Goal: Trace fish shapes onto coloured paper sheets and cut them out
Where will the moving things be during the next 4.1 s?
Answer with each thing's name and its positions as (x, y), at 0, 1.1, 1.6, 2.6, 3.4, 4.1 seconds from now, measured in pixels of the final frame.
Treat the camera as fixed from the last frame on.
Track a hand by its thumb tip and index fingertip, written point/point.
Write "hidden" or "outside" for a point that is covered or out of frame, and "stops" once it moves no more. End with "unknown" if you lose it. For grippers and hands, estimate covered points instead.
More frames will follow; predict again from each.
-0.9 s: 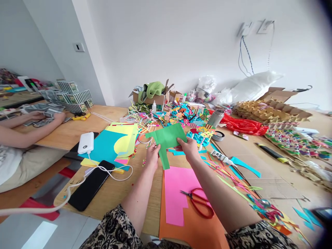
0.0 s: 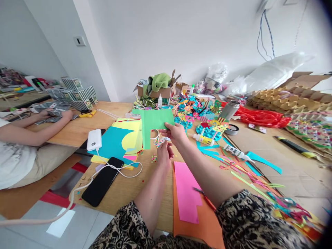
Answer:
green paper sheet: (156, 120) (193, 147) (187, 146) (200, 169) (195, 181) (196, 180)
red-handled scissors: (206, 198) (214, 196) (217, 194) (265, 213) (256, 210) (263, 215)
left hand: (166, 137)/(170, 144) (189, 149)/(183, 151) (185, 147)/(178, 150) (199, 164)/(191, 165) (182, 175)/(175, 183) (201, 213)/(203, 205)
right hand: (165, 123)/(167, 122) (221, 193)/(219, 188) (229, 200)/(219, 197) (249, 206)/(252, 211) (253, 210)/(260, 216) (222, 171)/(220, 174)

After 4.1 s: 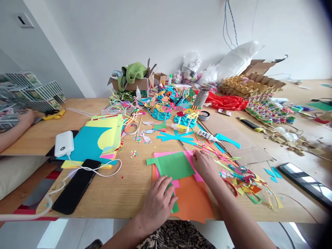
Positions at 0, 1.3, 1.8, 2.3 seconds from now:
left hand: (175, 195)/(177, 188) (168, 196)/(169, 199) (170, 199)/(167, 202) (156, 192)/(157, 193)
right hand: (194, 155)/(193, 157) (180, 172)/(180, 162) (178, 173)/(178, 168) (161, 160)/(161, 157)

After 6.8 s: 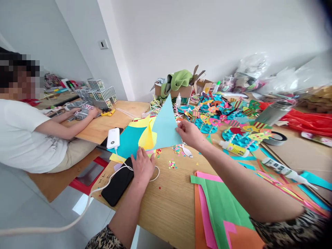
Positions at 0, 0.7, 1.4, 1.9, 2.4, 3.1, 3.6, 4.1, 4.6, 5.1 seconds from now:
light blue triangular paper: (166, 128) (231, 183) (229, 184) (223, 202) (244, 215) (227, 214) (222, 211) (219, 206) (218, 204) (215, 200)
left hand: (152, 154)/(144, 148) (214, 172)/(210, 167) (227, 196)/(215, 191) outside/(228, 242) (218, 213)/(232, 217) (208, 195)/(209, 187) (204, 192)/(206, 186) (203, 189)/(204, 183) (199, 186)/(203, 179) (224, 228)/(231, 219)
right hand: (177, 130)/(179, 131) (263, 188)/(262, 191) (272, 206)/(255, 192) (262, 211)/(257, 207) (284, 217)/(260, 198) (266, 222)/(282, 244) (278, 235)/(261, 225) (259, 235)/(250, 218) (254, 241)/(247, 228) (258, 241)/(255, 224)

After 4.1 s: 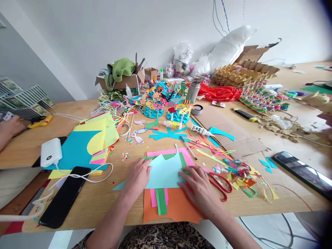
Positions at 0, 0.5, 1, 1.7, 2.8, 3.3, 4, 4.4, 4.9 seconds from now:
left hand: (150, 167)/(153, 160) (147, 165)/(151, 158) (165, 188)/(169, 179) (165, 187)/(168, 180) (143, 157)/(147, 151) (144, 154)/(149, 148) (144, 153)/(149, 148) (144, 154)/(149, 153) (145, 154)/(150, 150)
right hand: (183, 180)/(179, 172) (180, 186)/(177, 180) (182, 185)/(180, 175) (185, 181)/(188, 169) (178, 196)/(174, 184) stops

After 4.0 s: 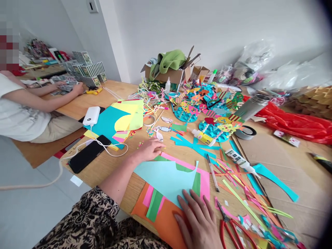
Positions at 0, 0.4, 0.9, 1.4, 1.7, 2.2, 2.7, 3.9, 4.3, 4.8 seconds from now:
left hand: (160, 151)/(166, 148) (159, 152)/(165, 153) (160, 152)/(166, 150) (162, 151)/(163, 153) (160, 150)/(163, 153) (161, 151)/(165, 152) (161, 150)/(165, 151) (169, 201)/(174, 203) (169, 203)/(173, 204) (172, 206)/(175, 201)

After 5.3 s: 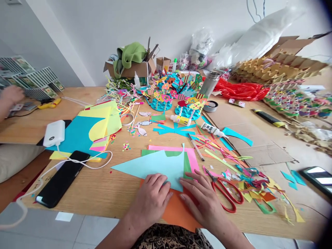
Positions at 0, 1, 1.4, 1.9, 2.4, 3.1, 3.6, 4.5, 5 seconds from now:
white paper fish template: (141, 131) (141, 131) (141, 131) (141, 131) (141, 131) (141, 131) (141, 131) (140, 128) (142, 122)
left hand: (170, 191)/(172, 186) (179, 185)/(170, 181) (177, 184)/(171, 181) (178, 184)/(171, 180) (178, 185)/(171, 180) (167, 182)/(171, 175) unknown
right hand: (184, 194)/(179, 183) (202, 145)/(198, 138) (216, 152)/(215, 159) (193, 154)/(192, 154) (185, 165)/(182, 162) (144, 204)/(137, 172) (153, 180)/(139, 168) (139, 135)/(141, 129) (142, 128)/(143, 125)

